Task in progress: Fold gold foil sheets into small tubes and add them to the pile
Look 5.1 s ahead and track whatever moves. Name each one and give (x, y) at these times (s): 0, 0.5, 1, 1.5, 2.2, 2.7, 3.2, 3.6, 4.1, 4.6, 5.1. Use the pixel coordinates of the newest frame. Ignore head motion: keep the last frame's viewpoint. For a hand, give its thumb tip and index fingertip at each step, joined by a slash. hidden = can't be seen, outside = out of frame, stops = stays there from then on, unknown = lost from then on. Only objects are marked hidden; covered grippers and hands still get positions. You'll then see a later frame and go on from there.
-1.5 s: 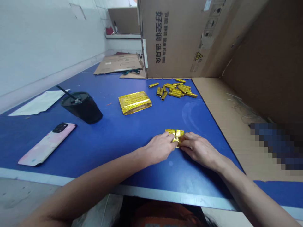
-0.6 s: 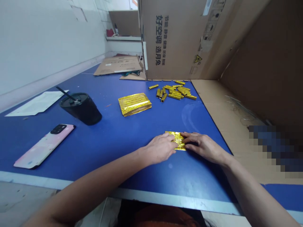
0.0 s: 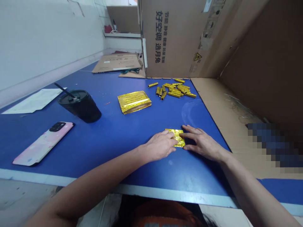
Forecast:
left hand: (176, 150)/(176, 145) (176, 150)/(178, 144) (177, 145)/(176, 144) (175, 145)/(178, 143) (174, 144)/(174, 144) (174, 142)/(174, 144) (172, 146)/(171, 142) (170, 141)/(172, 142) stops
right hand: (183, 146)/(180, 135) (185, 144)/(181, 146) (186, 146)/(182, 144) (185, 140)/(184, 143) (180, 143)/(175, 144) (181, 141)/(176, 142) (181, 139)/(179, 142) (180, 142)/(178, 144) (181, 140)/(179, 143) stops

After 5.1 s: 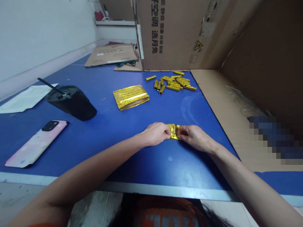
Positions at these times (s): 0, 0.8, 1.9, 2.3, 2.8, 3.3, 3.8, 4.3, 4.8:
left hand: (169, 136)/(170, 138) (168, 135)/(168, 136) (171, 142)/(171, 141) (171, 147)/(172, 143) (175, 148)/(178, 140) (177, 154)/(179, 138) (179, 156)/(179, 138) (179, 163)/(180, 139) (180, 164)/(180, 138)
right hand: (182, 136)/(180, 139) (180, 135)/(180, 137) (179, 133)/(188, 137) (182, 135)/(189, 138) (183, 134)/(186, 134) (181, 139)/(178, 132) (183, 139)/(179, 136) (186, 144)/(180, 138) (187, 142)/(180, 135)

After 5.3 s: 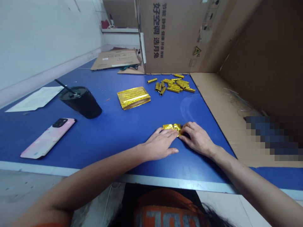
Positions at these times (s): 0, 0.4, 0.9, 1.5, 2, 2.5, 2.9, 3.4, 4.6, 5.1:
gold foil sheet: (172, 130) (173, 130) (172, 129) (172, 130) (174, 130) (175, 130) (174, 131) (174, 130) (172, 136) (175, 140)
left hand: (178, 151)/(180, 134) (178, 152)/(178, 135) (180, 158)/(179, 135) (174, 145)/(178, 136) (171, 137)/(176, 136) (170, 130)/(173, 131) (171, 129)/(171, 130) (171, 128)/(168, 126) (172, 128)/(172, 130) (174, 133)/(173, 135)
right hand: (180, 136)/(181, 134) (181, 137)/(182, 138) (179, 150)/(177, 134) (181, 136)/(178, 137) (180, 134)/(179, 136) (180, 130)/(176, 131) (180, 129)/(178, 127) (179, 128)/(178, 128) (178, 130)/(179, 133) (178, 132)/(179, 135)

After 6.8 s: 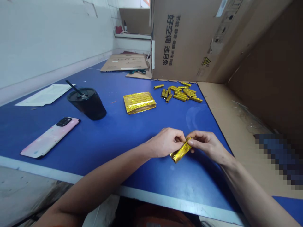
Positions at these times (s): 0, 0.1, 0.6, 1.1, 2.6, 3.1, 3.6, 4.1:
gold foil sheet: (181, 151) (182, 151) (183, 148) (186, 148) (178, 137) (175, 142) (176, 138) (176, 138)
left hand: (185, 144)/(186, 146) (185, 144)/(186, 146) (181, 145)/(179, 150) (180, 147)/(180, 152) (173, 136)/(175, 137) (169, 138)/(175, 138) (171, 138)/(173, 138) (173, 137)/(173, 138)
right hand: (187, 142)/(186, 142) (188, 141)/(188, 144) (191, 139)/(190, 142) (190, 139)/(190, 141) (187, 135)/(185, 136) (184, 140)/(184, 144) (185, 137)/(182, 140) (184, 137)/(181, 139)

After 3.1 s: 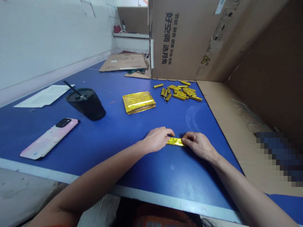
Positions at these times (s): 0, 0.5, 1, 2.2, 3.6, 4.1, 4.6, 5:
gold foil sheet: (175, 142) (176, 138) (176, 137) (172, 146) (175, 141) (178, 136) (174, 132) (173, 132)
left hand: (168, 137)/(175, 137) (171, 138)/(173, 137) (172, 136)/(173, 137) (168, 143)/(169, 146) (170, 133)/(170, 138) (176, 130)/(175, 129) (175, 128)/(175, 125) (175, 125)/(175, 125)
right hand: (184, 139)/(184, 144) (185, 136)/(182, 139) (184, 137)/(181, 139) (180, 140)/(178, 144) (183, 140)/(182, 145) (184, 137)/(185, 139) (176, 146)/(173, 134) (170, 153)/(173, 135)

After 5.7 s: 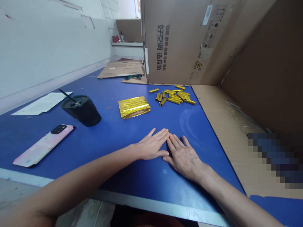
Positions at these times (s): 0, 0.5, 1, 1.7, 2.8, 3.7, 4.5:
gold foil sheet: (170, 138) (171, 139) (170, 136) (167, 132) (169, 141) (166, 139) (165, 145)
left hand: (169, 155)/(171, 135) (170, 156)/(171, 135) (171, 156)/(173, 135) (171, 164)/(167, 140) (165, 145)/(163, 146) (162, 139)/(166, 142) (162, 140)/(163, 147)
right hand: (164, 156)/(167, 137) (172, 166)/(173, 147) (169, 159)/(171, 142) (172, 138)/(173, 126) (172, 140)/(175, 141) (168, 141)/(166, 142) (165, 143)/(166, 150)

